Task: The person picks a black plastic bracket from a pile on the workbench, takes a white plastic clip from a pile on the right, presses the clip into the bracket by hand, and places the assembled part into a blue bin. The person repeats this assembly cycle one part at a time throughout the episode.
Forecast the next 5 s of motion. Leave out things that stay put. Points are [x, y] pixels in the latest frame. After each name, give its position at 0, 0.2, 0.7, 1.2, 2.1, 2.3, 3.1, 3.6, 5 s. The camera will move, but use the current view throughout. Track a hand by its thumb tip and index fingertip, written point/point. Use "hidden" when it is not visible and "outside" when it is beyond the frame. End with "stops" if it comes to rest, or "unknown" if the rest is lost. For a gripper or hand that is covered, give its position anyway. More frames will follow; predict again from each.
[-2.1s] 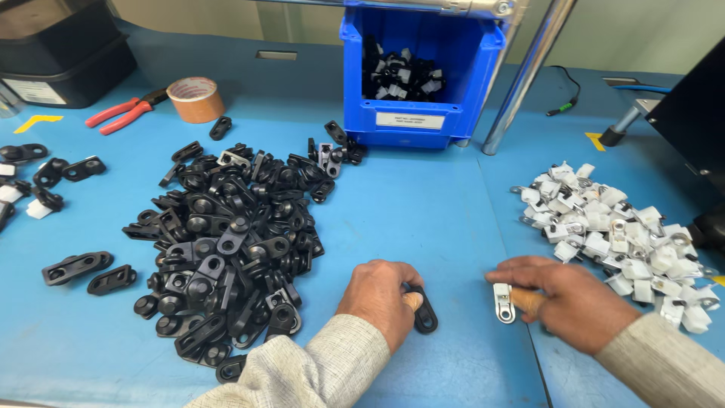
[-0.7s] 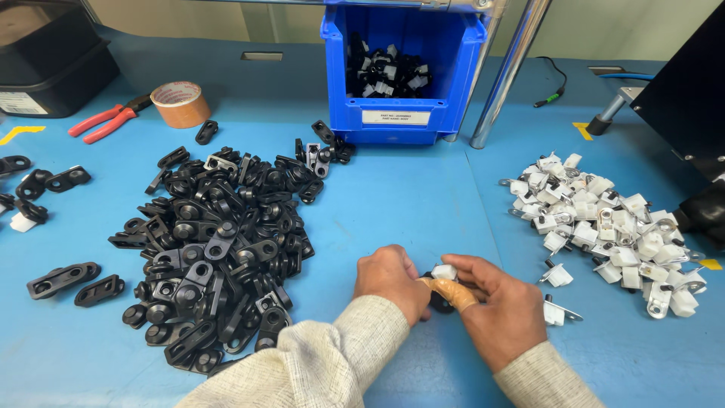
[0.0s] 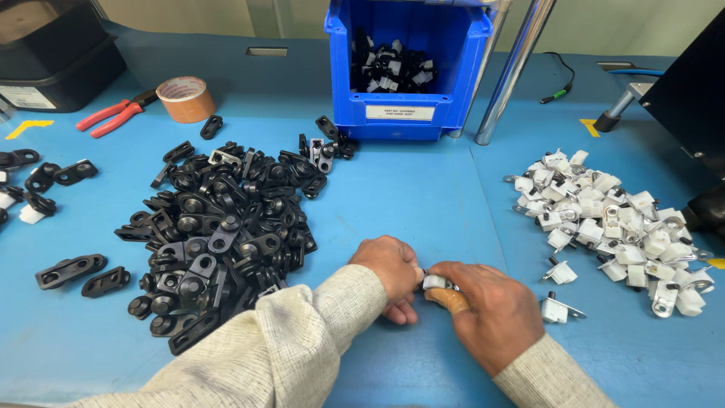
black plastic bracket: [441, 291] [441, 290] [432, 282] [432, 285] [425, 270] [426, 261] [426, 278] [418, 273] [413, 277]
white plastic clip with metal tab: [435, 282] [435, 276] [437, 266] [434, 261] [429, 256] [434, 247] [434, 262] [417, 277] [413, 279]
left hand: [418, 269]/[420, 278] [420, 268]/[421, 278] [442, 289]/[416, 300] [421, 273]/[416, 279] [413, 269]/[410, 270] [423, 270]/[401, 257] [449, 301]/[425, 249] [432, 295]/[425, 262] [422, 296]/[413, 275]
right hand: [447, 295]/[436, 269] [441, 286]/[432, 261] [440, 272]/[437, 258] [441, 274]/[439, 252] [434, 269]/[430, 245] [442, 259]/[434, 231] [439, 269]/[441, 258] [431, 277]/[429, 283] [431, 290]/[429, 291]

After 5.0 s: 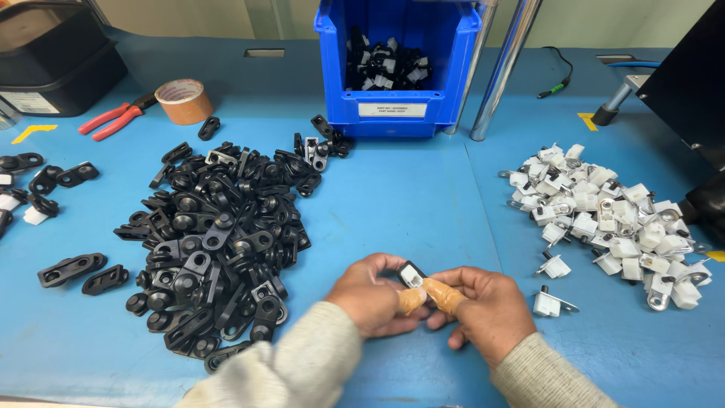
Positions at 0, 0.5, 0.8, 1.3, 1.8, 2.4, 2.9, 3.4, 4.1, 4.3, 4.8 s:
black plastic bracket: [411, 274] [430, 271] [425, 282] [430, 275] [430, 267] [425, 258] [416, 261] [420, 263] [423, 276] [423, 283] [427, 283]
white plastic clip with metal tab: [411, 277] [428, 272] [428, 286] [433, 279] [431, 269] [426, 259] [419, 263] [421, 266] [428, 281] stops
left hand: [419, 292]/[411, 272] [415, 274]/[417, 273] [434, 290]/[422, 283] [432, 284]/[423, 283] [432, 272]/[425, 279] [424, 262]/[426, 271] [424, 269]/[416, 276] [419, 270]/[421, 279] [425, 285]/[418, 285] [431, 296]/[420, 292] [429, 287]/[419, 292]
right hand: [429, 286]/[427, 288] [455, 248]/[442, 265] [448, 267]/[440, 270] [450, 265]/[447, 278] [455, 248]/[445, 271] [449, 258]/[441, 277] [439, 277]/[425, 280] [435, 271]/[432, 277] [436, 270]/[434, 264] [440, 275]/[432, 269] [460, 263]/[443, 270]

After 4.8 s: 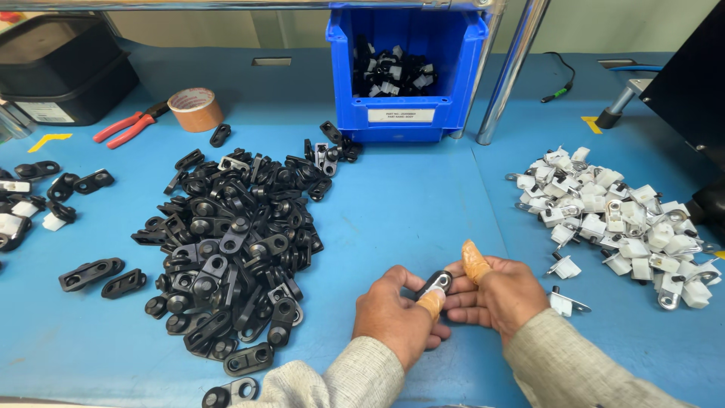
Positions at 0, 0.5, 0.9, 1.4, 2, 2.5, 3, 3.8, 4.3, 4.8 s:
black plastic bracket: [436, 286] [432, 278] [430, 275] [428, 266] [438, 270] [421, 274] hidden hidden hidden hidden
white plastic clip with metal tab: [437, 289] [433, 280] [436, 277] [428, 267] [438, 272] [427, 267] hidden hidden hidden hidden
white plastic clip with metal tab: [562, 304] [562, 304] [562, 304] [562, 304] [562, 304] [562, 304] [562, 304] [562, 304] [557, 293] [533, 295]
left hand: [438, 290]/[428, 295] [436, 281]/[424, 285] [438, 280]/[429, 285] [427, 266]/[423, 280] [440, 286]/[430, 266] [423, 285]/[415, 272] [391, 292]/[388, 280] [266, 226]/[261, 212] [294, 228]/[302, 210] [304, 195]/[289, 187]
right hand: [467, 266]/[451, 273] [462, 276]/[444, 268] [457, 272]/[447, 267] [441, 313]/[431, 283] [454, 279]/[447, 250] [449, 273]/[439, 265] [461, 146]/[466, 114] [554, 324]/[562, 279] [564, 310]/[554, 273] [542, 302]/[537, 279]

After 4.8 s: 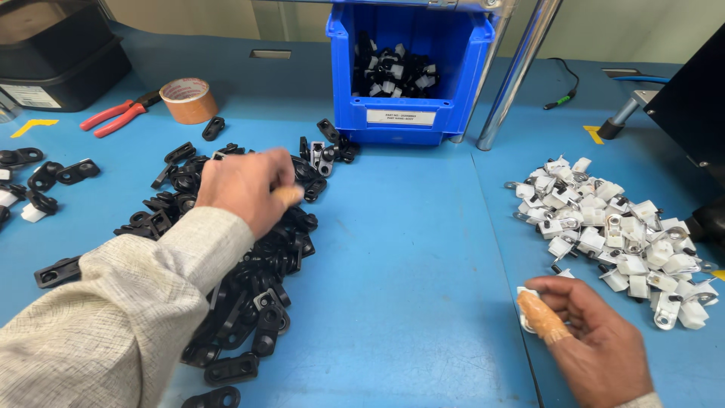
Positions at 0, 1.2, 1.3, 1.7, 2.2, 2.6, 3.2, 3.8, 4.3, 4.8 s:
black plastic bracket: hidden [410, 304] [417, 301] [414, 304] [431, 307] [432, 304] [432, 300] [429, 299] [425, 295] [424, 289]
white plastic clip with metal tab: [528, 308] [478, 276] [479, 275] [471, 270] [441, 284] [437, 292] [432, 284] [433, 273] [432, 273] [439, 275]
left hand: [298, 194]/[283, 184] [405, 294]/[390, 275] [405, 294]/[395, 269] [408, 300]/[405, 286] [410, 301]/[404, 300] [412, 291]/[412, 305] [410, 299]/[408, 298] [422, 288]/[415, 310] [417, 300]/[401, 281] [428, 305]/[421, 277]
right hand: [535, 311]/[531, 288] [488, 297]/[476, 255] [491, 295]/[479, 254] [464, 282]/[473, 254] [449, 307]/[446, 264] [455, 316]/[442, 280] [432, 293]/[430, 265] [433, 283]/[426, 263] [433, 287]/[426, 258] [435, 281]/[433, 270]

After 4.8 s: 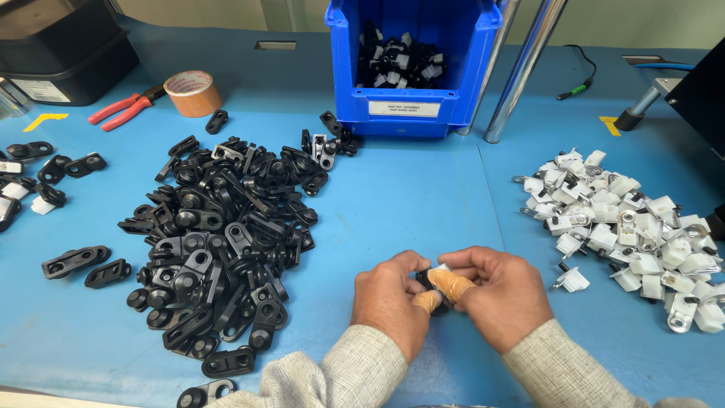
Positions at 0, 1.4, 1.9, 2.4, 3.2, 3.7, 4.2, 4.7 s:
black plastic bracket: [428, 284] [424, 291] [423, 288] [423, 283] [426, 284] [428, 278] [440, 281] [443, 276]
white plastic clip with metal tab: [439, 272] [423, 289] [421, 284] [422, 280] [424, 289] [431, 279] [441, 283] [445, 279]
left hand: [432, 300]/[426, 272] [431, 304]/[427, 273] [426, 299]/[419, 270] [431, 294]/[417, 270] [436, 293]/[425, 281] [431, 282]/[421, 284] [442, 289]/[431, 288] [450, 284]/[438, 285]
right hand: [440, 276]/[438, 265] [452, 308]/[446, 278] [453, 301]/[438, 289] [451, 289]/[438, 289] [448, 279]/[442, 280] [469, 258]/[454, 274] [475, 279]/[460, 273] [466, 277]/[457, 280]

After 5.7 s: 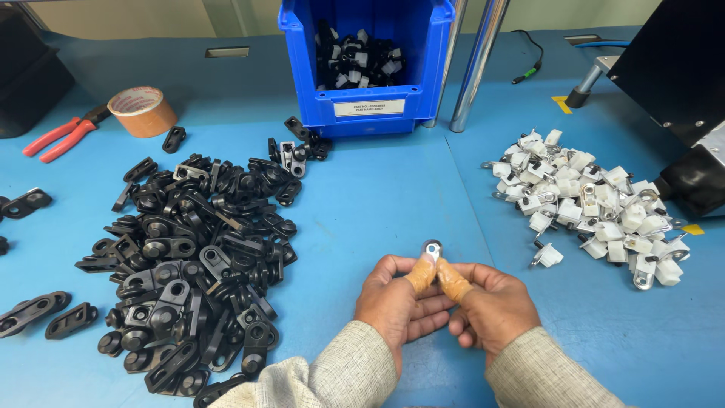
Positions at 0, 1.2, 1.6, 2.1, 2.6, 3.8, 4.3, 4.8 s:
black plastic bracket: [431, 255] [421, 270] [417, 271] [398, 184] hidden hidden hidden hidden
white plastic clip with metal tab: [432, 255] [419, 271] [420, 269] [407, 178] hidden hidden hidden hidden
black plastic bracket: hidden hidden hidden hidden hidden [314, 169] [373, 249] [398, 284]
white plastic clip with metal tab: [547, 256] [547, 256] [547, 256] hidden hidden [527, 254] [532, 256] [565, 303]
left hand: [427, 260]/[425, 270] [428, 286]/[412, 273] [414, 291]/[402, 258] [375, 302]/[368, 287] [219, 232]/[213, 222] [296, 175]/[305, 169] [367, 252]/[374, 240] [392, 276]/[398, 269]
right hand: [446, 271]/[442, 280] [440, 274]/[430, 250] [438, 259]/[424, 255] [421, 165]/[407, 162] [537, 245]/[547, 225] [548, 261]/[538, 242] [533, 270]/[530, 235] [549, 289]/[555, 277]

